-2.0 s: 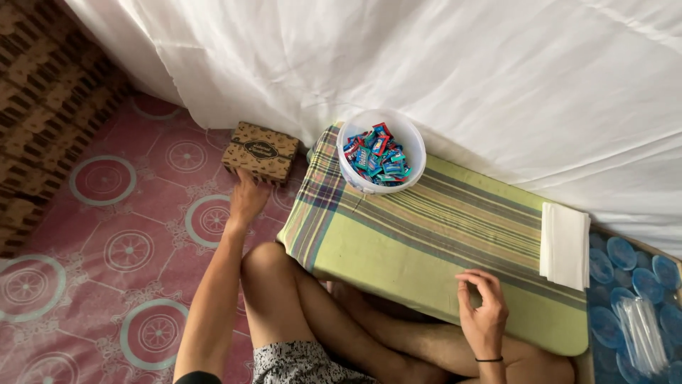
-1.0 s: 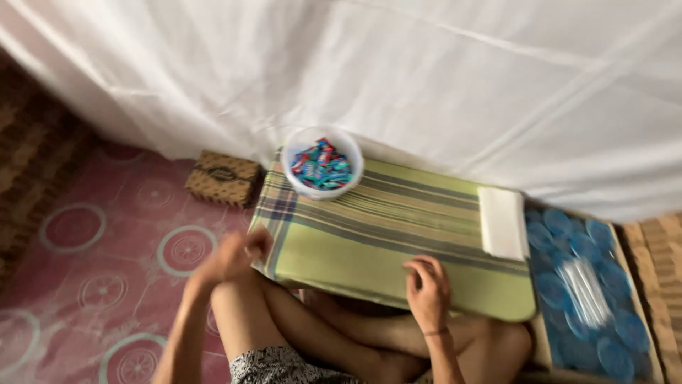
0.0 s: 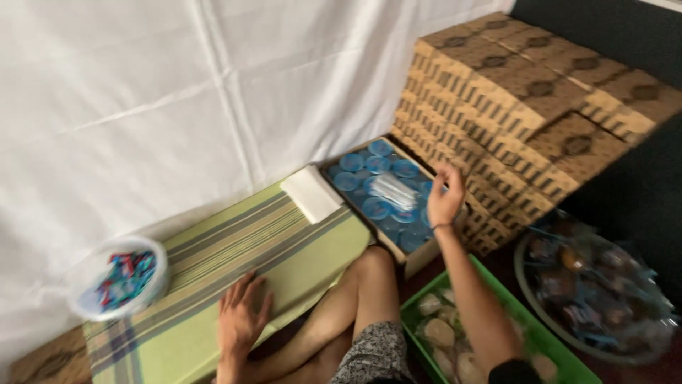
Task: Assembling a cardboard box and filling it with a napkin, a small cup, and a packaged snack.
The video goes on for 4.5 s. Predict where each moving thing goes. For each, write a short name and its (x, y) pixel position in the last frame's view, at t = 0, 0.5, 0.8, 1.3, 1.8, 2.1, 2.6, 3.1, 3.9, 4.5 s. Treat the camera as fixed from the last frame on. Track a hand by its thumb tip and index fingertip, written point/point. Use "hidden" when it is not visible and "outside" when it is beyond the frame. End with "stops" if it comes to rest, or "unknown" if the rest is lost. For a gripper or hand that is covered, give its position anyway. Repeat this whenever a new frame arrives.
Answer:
brown patterned cardboard box: (541, 98) (541, 98) (538, 87) (489, 115) (268, 252) (237, 280) (232, 284) (230, 293) (213, 286) (211, 292)
left hand: (270, 297)/(261, 279) (265, 291)/(256, 275) (264, 294)/(255, 275) (267, 289)/(257, 272) (255, 303)/(197, 288) (248, 314)/(206, 288) (250, 333)/(209, 287) (210, 330)/(199, 281) (195, 273)/(165, 264) (203, 303)/(175, 290)
right hand: (440, 176)/(438, 168) (506, 116)/(536, 96) (519, 121)/(533, 99) (460, 148)/(479, 135) (284, 291)/(285, 276) (253, 334)/(248, 317) (291, 282)/(292, 236) (289, 296)/(294, 246) (292, 294)/(277, 266) (292, 294)/(280, 267)

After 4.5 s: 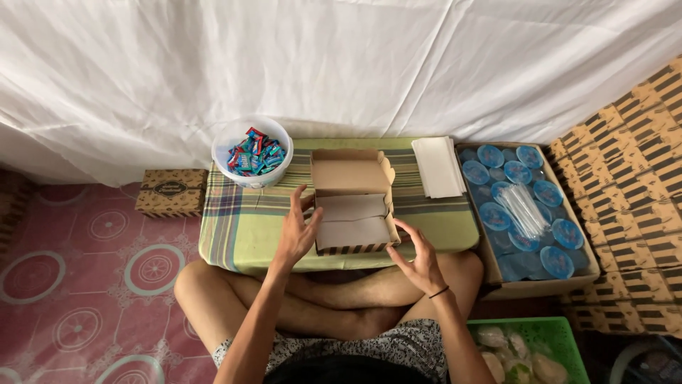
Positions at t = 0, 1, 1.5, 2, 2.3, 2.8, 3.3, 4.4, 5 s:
brown patterned cardboard box: (353, 208) (335, 204) (350, 201) stops
white paper napkin: (353, 221) (340, 221) (377, 191) (376, 212) (357, 203) (344, 211) (345, 216) (349, 196) (335, 199)
left hand: (320, 209)/(305, 185) (315, 212)/(309, 192) (316, 214)/(303, 197) (376, 230)/(364, 196) (361, 219)/(358, 203) (317, 208)/(343, 197) (314, 210)/(340, 208) (344, 207)/(333, 207) (340, 192)/(322, 197)
right hand: (389, 250)/(393, 221) (362, 211)/(357, 213) (383, 211)/(378, 203) (367, 229)/(370, 220) (366, 230)/(366, 222) (357, 235)/(354, 223) (367, 220)/(359, 204) (375, 223)/(398, 179) (369, 226)/(394, 187)

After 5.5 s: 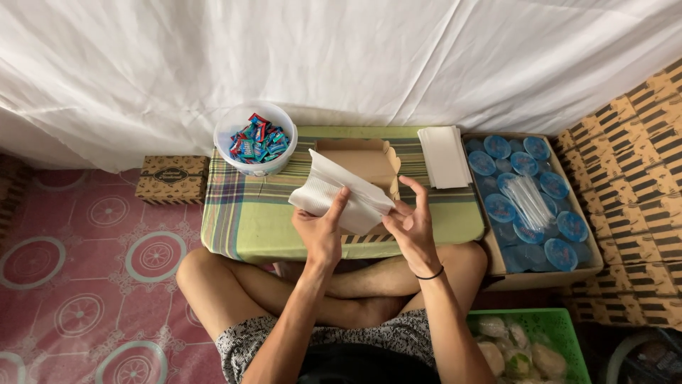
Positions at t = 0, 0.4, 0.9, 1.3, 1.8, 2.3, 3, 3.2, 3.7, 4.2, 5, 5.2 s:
white paper napkin: (342, 193) (343, 193) (345, 194) (360, 187) (360, 190) (363, 200) (362, 203) (361, 206) (361, 207) stops
left hand: (354, 187)/(335, 193) (354, 186)/(336, 192) (349, 189)/(331, 194) (337, 186)/(312, 179) (340, 191)/(312, 176) (330, 209)/(332, 190) (338, 220)/(344, 210) (336, 222)/(341, 211) (327, 218)/(340, 209) (334, 211)/(343, 211) (329, 211)/(335, 204) (328, 214)/(336, 203)
right hand: (381, 216)/(400, 177) (391, 202)/(393, 194) (377, 208)/(382, 198) (396, 206)/(394, 194) (385, 201)/(390, 190) (386, 205)/(391, 177) (384, 202)/(386, 193) (381, 206)/(385, 203) (382, 216)/(388, 211) (381, 219)/(373, 199) (380, 221)/(374, 199) (372, 227)/(372, 201)

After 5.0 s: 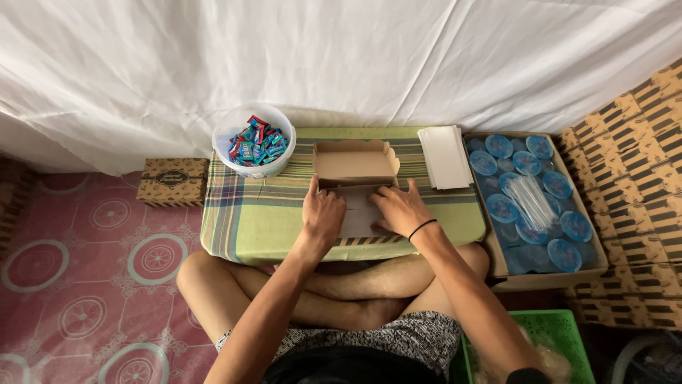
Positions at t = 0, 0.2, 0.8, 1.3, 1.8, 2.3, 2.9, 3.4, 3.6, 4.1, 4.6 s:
clear water cup with blue lid: (501, 208) (501, 208) (501, 208) (501, 208) (501, 208) (501, 208) (501, 208) (501, 208) (504, 209) (526, 202) (457, 237)
left hand: (329, 213)/(335, 205) (328, 215)/(336, 204) (330, 221)/(338, 203) (333, 227)/(340, 203) (329, 221)/(340, 200) (333, 223)/(336, 203) (344, 231)/(329, 197) (337, 249)/(324, 196) (338, 251)/(325, 199) (336, 251)/(324, 200) (353, 265)/(352, 257)
right hand: (380, 222)/(374, 199) (372, 228)/(372, 202) (379, 226)/(372, 200) (380, 229)/(373, 202) (380, 233)/(374, 200) (378, 231)/(369, 201) (407, 203)/(413, 187) (500, 221)/(500, 204) (496, 225)/(501, 207) (523, 205)/(521, 199) (479, 239)/(478, 224)

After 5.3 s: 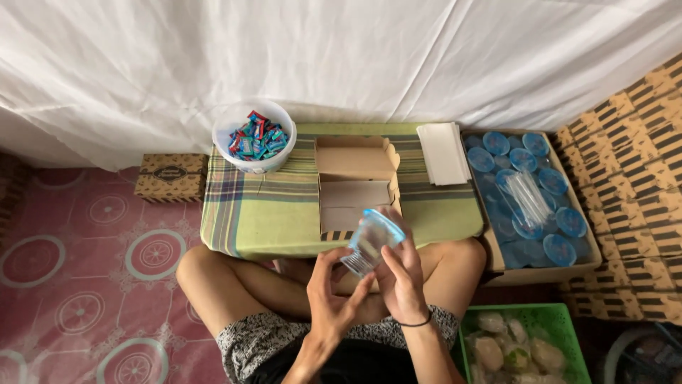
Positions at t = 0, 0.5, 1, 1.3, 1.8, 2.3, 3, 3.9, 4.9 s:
clear water cup with blue lid: (372, 242) (367, 242) (378, 243) (369, 249) (361, 239) (370, 249) (343, 197) (337, 206) (336, 208)
left hand: (374, 279)/(353, 250) (361, 274)/(343, 251) (358, 268)/(352, 245) (337, 261)/(347, 253) (368, 273)/(353, 262) (361, 264)/(360, 244) (345, 196)/(334, 176) (331, 191)/(330, 191) (288, 200)/(279, 189)
right hand: (380, 251)/(388, 210) (381, 256)/(406, 210) (387, 259)/(397, 207) (380, 266)/(394, 215) (377, 258)/(385, 218) (378, 251)/(386, 211) (338, 194)/(352, 174) (353, 199)/(363, 183) (531, 208)/(536, 207)

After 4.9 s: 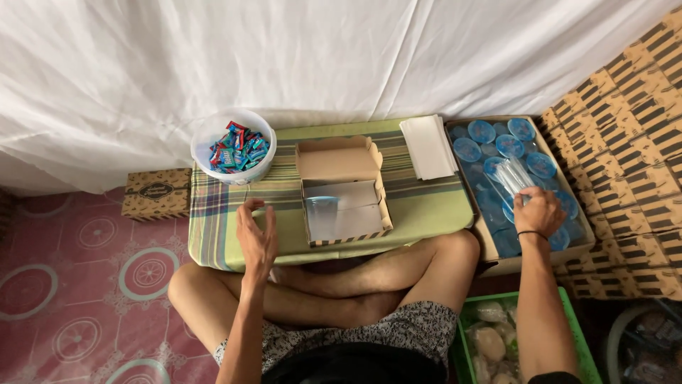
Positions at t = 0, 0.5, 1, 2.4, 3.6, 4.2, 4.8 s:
thin wrapped straw: hidden (521, 187) (531, 191) (372, 218) (345, 216) (348, 188) (341, 190)
left hand: (271, 211)/(261, 201) (273, 216)/(272, 211) (278, 220)/(270, 209) (349, 240)/(328, 208) (307, 222)/(300, 222) (274, 223)/(278, 216) (279, 221)/(280, 212)
right hand: (519, 196)/(524, 195) (529, 195)/(532, 188) (539, 202)/(554, 190) (405, 209)/(409, 213) (370, 221)/(368, 215) (362, 188)/(358, 184) (378, 191)/(375, 182)

